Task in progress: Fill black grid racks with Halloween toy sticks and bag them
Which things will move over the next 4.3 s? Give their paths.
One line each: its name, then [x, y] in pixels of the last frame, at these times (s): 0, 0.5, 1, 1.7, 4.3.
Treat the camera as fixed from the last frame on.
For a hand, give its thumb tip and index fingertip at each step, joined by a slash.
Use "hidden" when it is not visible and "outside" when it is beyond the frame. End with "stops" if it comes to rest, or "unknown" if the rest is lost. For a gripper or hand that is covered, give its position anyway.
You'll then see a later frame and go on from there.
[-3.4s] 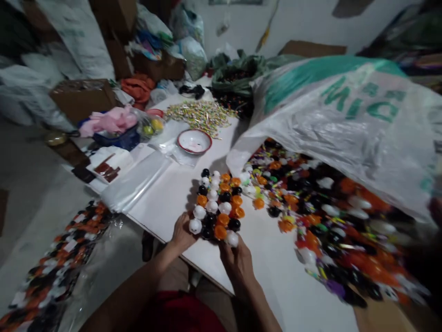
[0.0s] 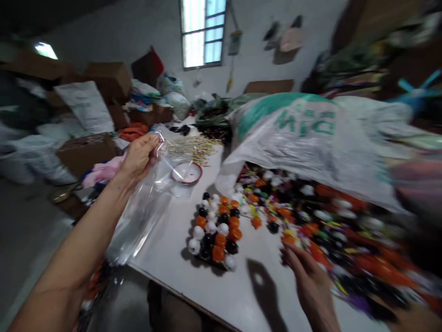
rack filled with Halloween toy sticks: [215, 231] [215, 231] [215, 231] [215, 231] outside
clear plastic bag: [146, 203] [254, 228] [258, 266] [230, 151] [215, 268]
left hand: [162, 136]/[162, 143] [240, 210]/[244, 205] [228, 216]/[221, 225] [221, 122]/[228, 120] unknown
right hand: [279, 248]/[277, 245] [275, 226]/[268, 244] [245, 236]/[269, 253] [262, 166]/[255, 166] outside

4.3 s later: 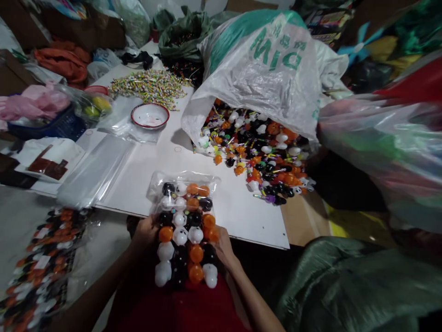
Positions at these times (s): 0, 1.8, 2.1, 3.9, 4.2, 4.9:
rack filled with Halloween toy sticks: [186, 236] [195, 210] [185, 180] hidden [158, 160] [156, 153]
clear plastic bag: [183, 194] [194, 212] [197, 165] hidden [162, 167] [161, 159]
small white paper label: hidden hidden hidden [159, 107] [207, 158] hidden
right hand: [204, 229]/[206, 234] [242, 229]/[244, 232] [264, 82]/[261, 104] [156, 103]/[162, 111] [206, 157]/[207, 161] unknown

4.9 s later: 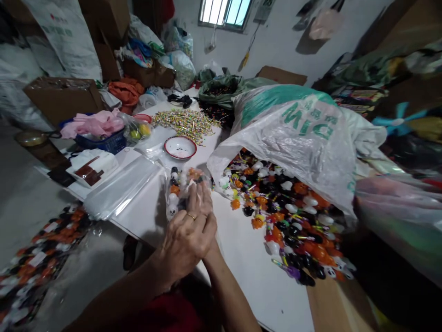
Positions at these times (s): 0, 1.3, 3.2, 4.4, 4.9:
rack filled with Halloween toy sticks: [184, 193] [77, 258] [56, 220] hidden hidden
clear plastic bag: [184, 196] [65, 285] [63, 226] hidden hidden
left hand: [206, 224]/[213, 215] outside/[18, 245] unknown

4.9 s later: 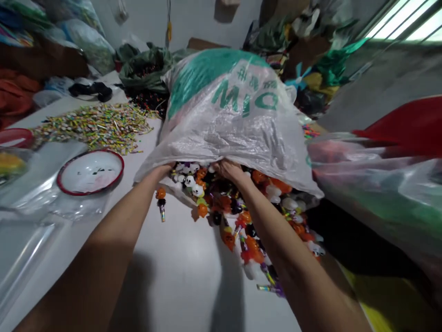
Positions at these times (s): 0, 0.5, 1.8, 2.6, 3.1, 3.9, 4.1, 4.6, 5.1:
orange pumpkin toy stick: hidden hidden hidden hidden hidden hidden [149, 234] [157, 220] [140, 290]
white ghost toy stick: hidden hidden hidden hidden hidden hidden [196, 213] [206, 283] [182, 299]
right hand: [216, 164]/[215, 163] [187, 189]/[195, 176] outside unknown

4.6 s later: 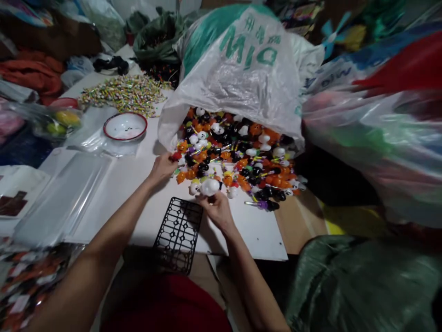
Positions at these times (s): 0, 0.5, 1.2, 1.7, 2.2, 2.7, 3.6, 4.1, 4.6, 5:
black plastic grid rack: [178, 234] [178, 239] [179, 243] [182, 244] [187, 240] [187, 240] [178, 231] [180, 232] [181, 234] [180, 229]
orange pumpkin toy stick: [176, 157] [167, 198] [169, 200] [170, 201] [172, 201] hidden hidden hidden hidden hidden
white ghost toy stick: [209, 187] [194, 202] [183, 203] [182, 202] [182, 200] [178, 199] [172, 194] hidden hidden hidden
white skull toy stick: hidden hidden [192, 184] [192, 180] [192, 187] [195, 189] [183, 192] stops
black-headed toy stick: hidden hidden hidden hidden [200, 176] [200, 176] [200, 176] [200, 213] [206, 197] [191, 190]
left hand: [175, 166]/[175, 164] [172, 200]/[171, 202] [170, 208]/[169, 203] [183, 206]/[185, 198] [185, 205]/[186, 193] [179, 201]/[184, 194] [176, 200]/[177, 190] [183, 200]/[186, 191] [179, 197]/[185, 185] [179, 198]/[186, 185]
right hand: [198, 196]/[199, 195] [184, 204]/[183, 203] [196, 187]/[193, 184] [199, 187]/[194, 180] [192, 188]/[194, 189] [193, 205]/[198, 207] [194, 184]/[193, 174] [208, 214]/[198, 204] [191, 196]/[191, 198] [189, 198]/[185, 194]

